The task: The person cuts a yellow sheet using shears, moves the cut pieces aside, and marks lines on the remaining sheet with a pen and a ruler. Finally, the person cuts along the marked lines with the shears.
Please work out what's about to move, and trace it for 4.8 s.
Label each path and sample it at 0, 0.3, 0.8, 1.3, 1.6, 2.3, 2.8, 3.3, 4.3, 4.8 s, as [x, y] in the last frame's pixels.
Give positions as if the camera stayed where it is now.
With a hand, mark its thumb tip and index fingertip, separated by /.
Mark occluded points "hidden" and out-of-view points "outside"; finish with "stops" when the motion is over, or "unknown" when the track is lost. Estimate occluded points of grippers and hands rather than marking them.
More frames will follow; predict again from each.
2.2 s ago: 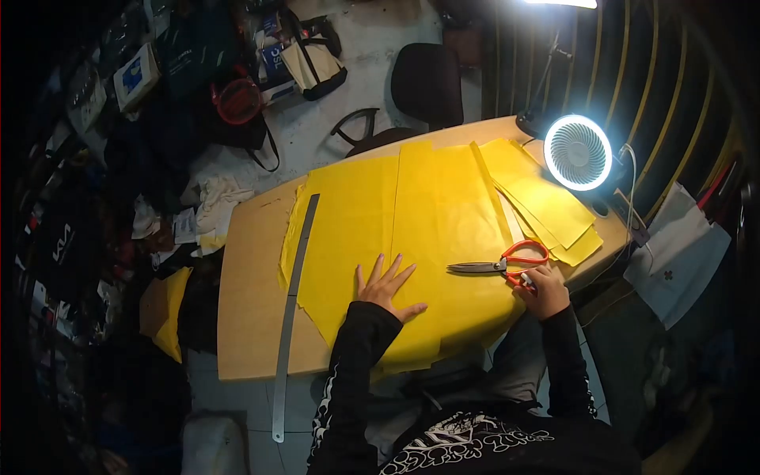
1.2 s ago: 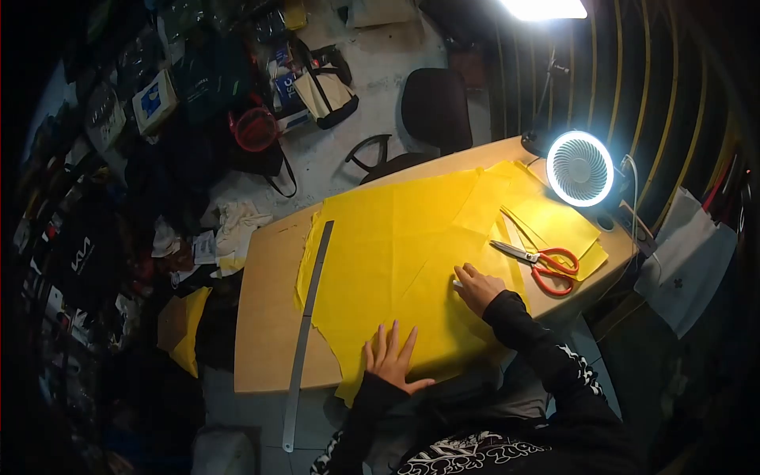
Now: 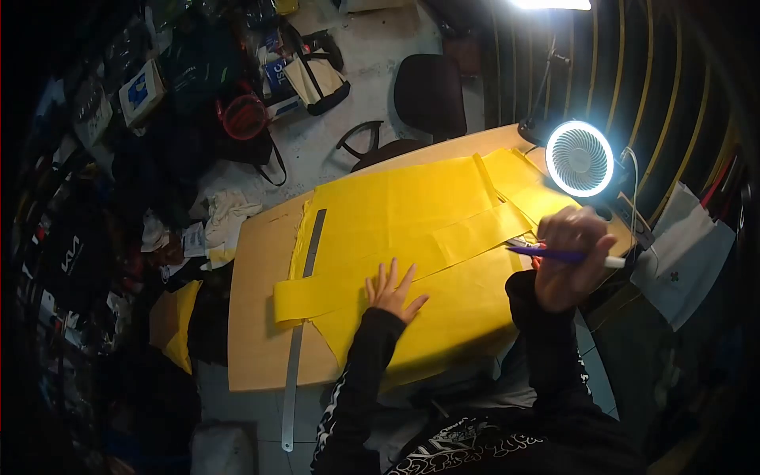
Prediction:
red-handled shears: [531, 247] [531, 247] [531, 247] [531, 247] [531, 247] [531, 247] [531, 247] [531, 247] [550, 252] [555, 260]
long yellow sheet strip: [413, 259] [416, 262] [415, 267] [412, 272] [407, 273] [406, 287] [416, 285] [419, 281] [430, 276] [430, 276]
purple pen with white end: [564, 255] [527, 206] [482, 295] [459, 283] [454, 275] [512, 253] [501, 249] [519, 244] [570, 267] [579, 271]
left hand: [425, 299]/[412, 267] [455, 302]/[443, 270] [436, 301]/[424, 275] [376, 288]/[354, 273] [341, 287]/[314, 273] [397, 294]/[363, 272] [388, 296]/[358, 276] [380, 295]/[349, 278] [374, 295]/[347, 278] unknown
right hand: [614, 239]/[567, 218] [562, 197]/[527, 194] [464, 298]/[469, 296] [454, 292]/[457, 280] [450, 283]/[451, 260] [526, 240]/[505, 250] [499, 256]/[496, 247] [510, 250]/[514, 243] [548, 286]/[564, 260] [559, 284]/[571, 265]

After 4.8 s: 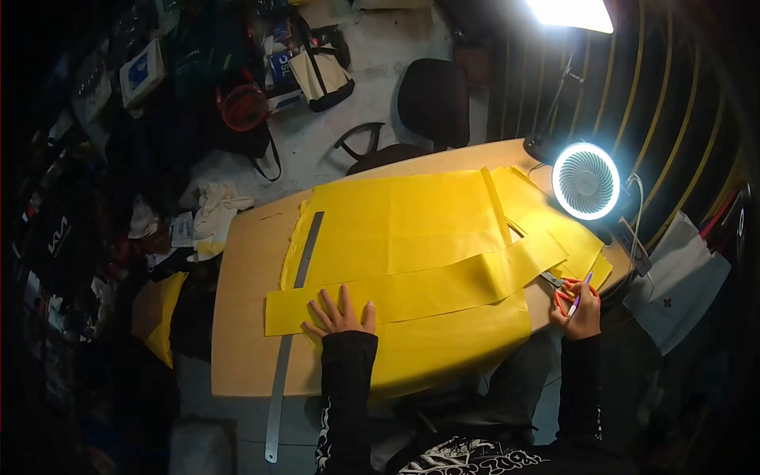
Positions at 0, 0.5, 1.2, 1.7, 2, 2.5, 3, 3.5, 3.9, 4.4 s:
red-handled shears: [559, 285] [562, 271] [457, 214] stops
long steel ruler: [287, 327] [287, 327] [287, 327] [287, 330] [294, 323] [197, 348] [374, 291] [425, 311] [427, 320] [431, 337]
purple pen with white end: [579, 296] [602, 289] [481, 212] [484, 279] stops
right hand: [559, 308]/[573, 289] [573, 306]/[589, 279] [471, 237]/[475, 215] [469, 302]/[478, 276] [469, 304]/[478, 278] [469, 304]/[479, 279] [472, 300]/[480, 275] stops

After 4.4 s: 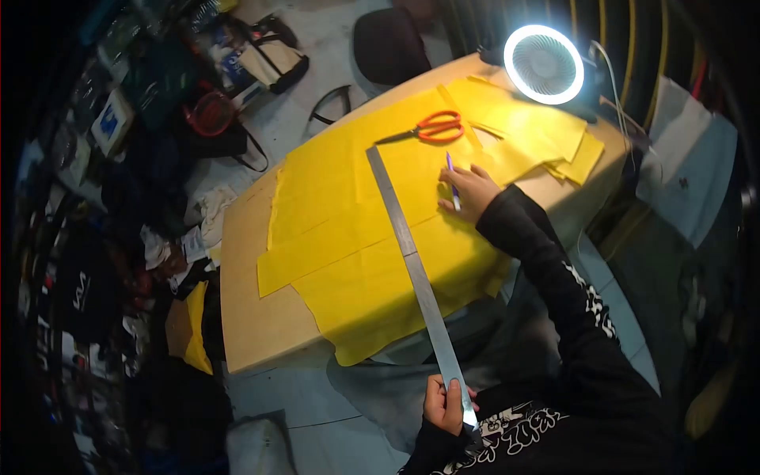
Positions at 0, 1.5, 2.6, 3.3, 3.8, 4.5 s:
left hand: [454, 381]/[455, 382] [442, 340]/[441, 334] [445, 341]/[445, 337] [446, 344]/[445, 339] [448, 349]/[449, 344] [443, 343]/[445, 334]

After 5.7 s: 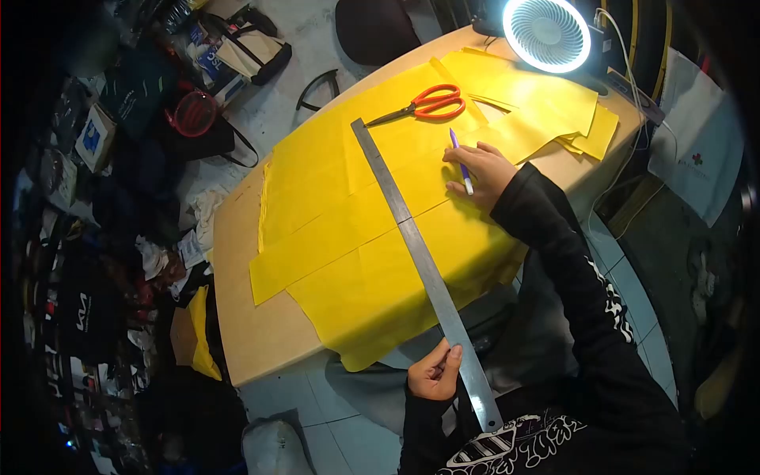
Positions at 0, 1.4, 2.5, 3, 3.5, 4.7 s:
purple pen with white end: [461, 162] [461, 161] [441, 112] [435, 95] [440, 93] [442, 92]
left hand: [458, 348]/[457, 330] [458, 348]/[455, 331] [390, 211]/[375, 184] [400, 221]/[380, 183] [400, 222]/[380, 184] [404, 222]/[390, 184]
right hand: [450, 186]/[449, 160] [450, 186]/[450, 161] [437, 139]/[434, 115] [424, 117]/[428, 100] [425, 114]/[432, 93] [425, 112]/[433, 92]

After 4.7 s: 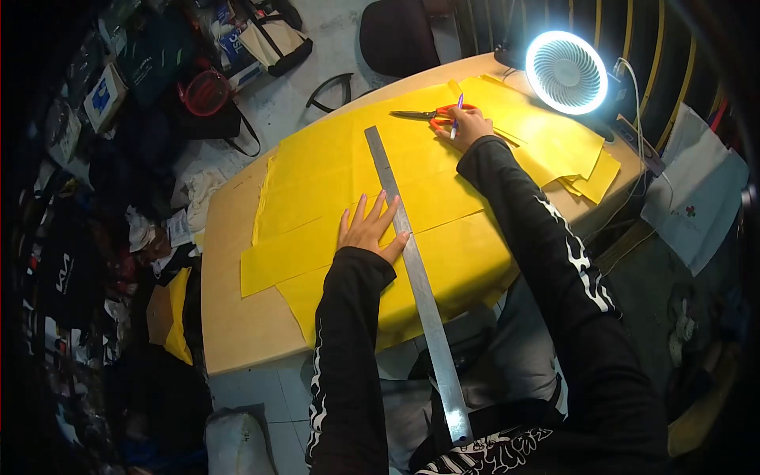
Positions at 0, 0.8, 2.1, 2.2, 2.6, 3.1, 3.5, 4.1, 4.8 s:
purple pen with white end: [457, 116] [457, 116] [456, 116] [457, 116] [457, 116] [456, 116] [457, 116] [454, 111] [434, 116]
right hand: [438, 133]/[448, 115] [438, 134]/[450, 116] [439, 134]/[448, 115] [440, 134]/[449, 116] [437, 134]/[449, 116] [438, 133]/[450, 116] [437, 134]/[449, 115] [435, 122]/[442, 107] [419, 118]/[417, 109]

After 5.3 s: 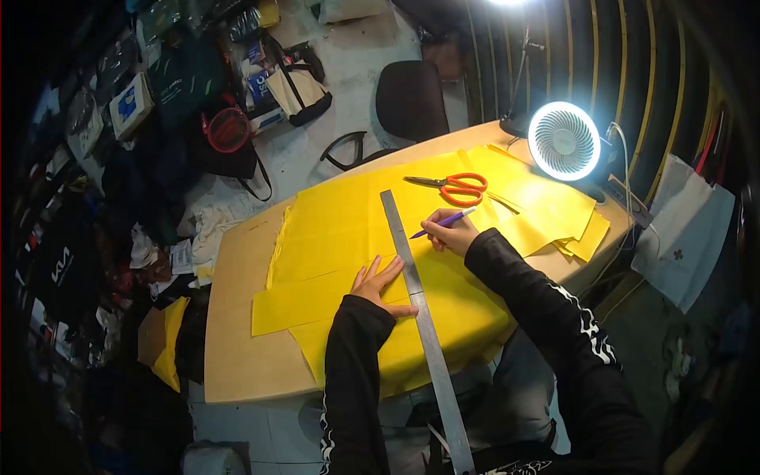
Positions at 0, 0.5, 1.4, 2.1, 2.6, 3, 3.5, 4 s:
purple pen with white end: [443, 223] [439, 232] [435, 234] [435, 234] [436, 234] [443, 235] [440, 249] [438, 249]
right hand: [423, 224]/[425, 230] [418, 244]/[420, 242] [415, 245]/[419, 245] [416, 245]/[421, 245] [417, 245]/[421, 245] [422, 258]/[428, 258] [426, 279]/[432, 279] [425, 279]/[431, 278]

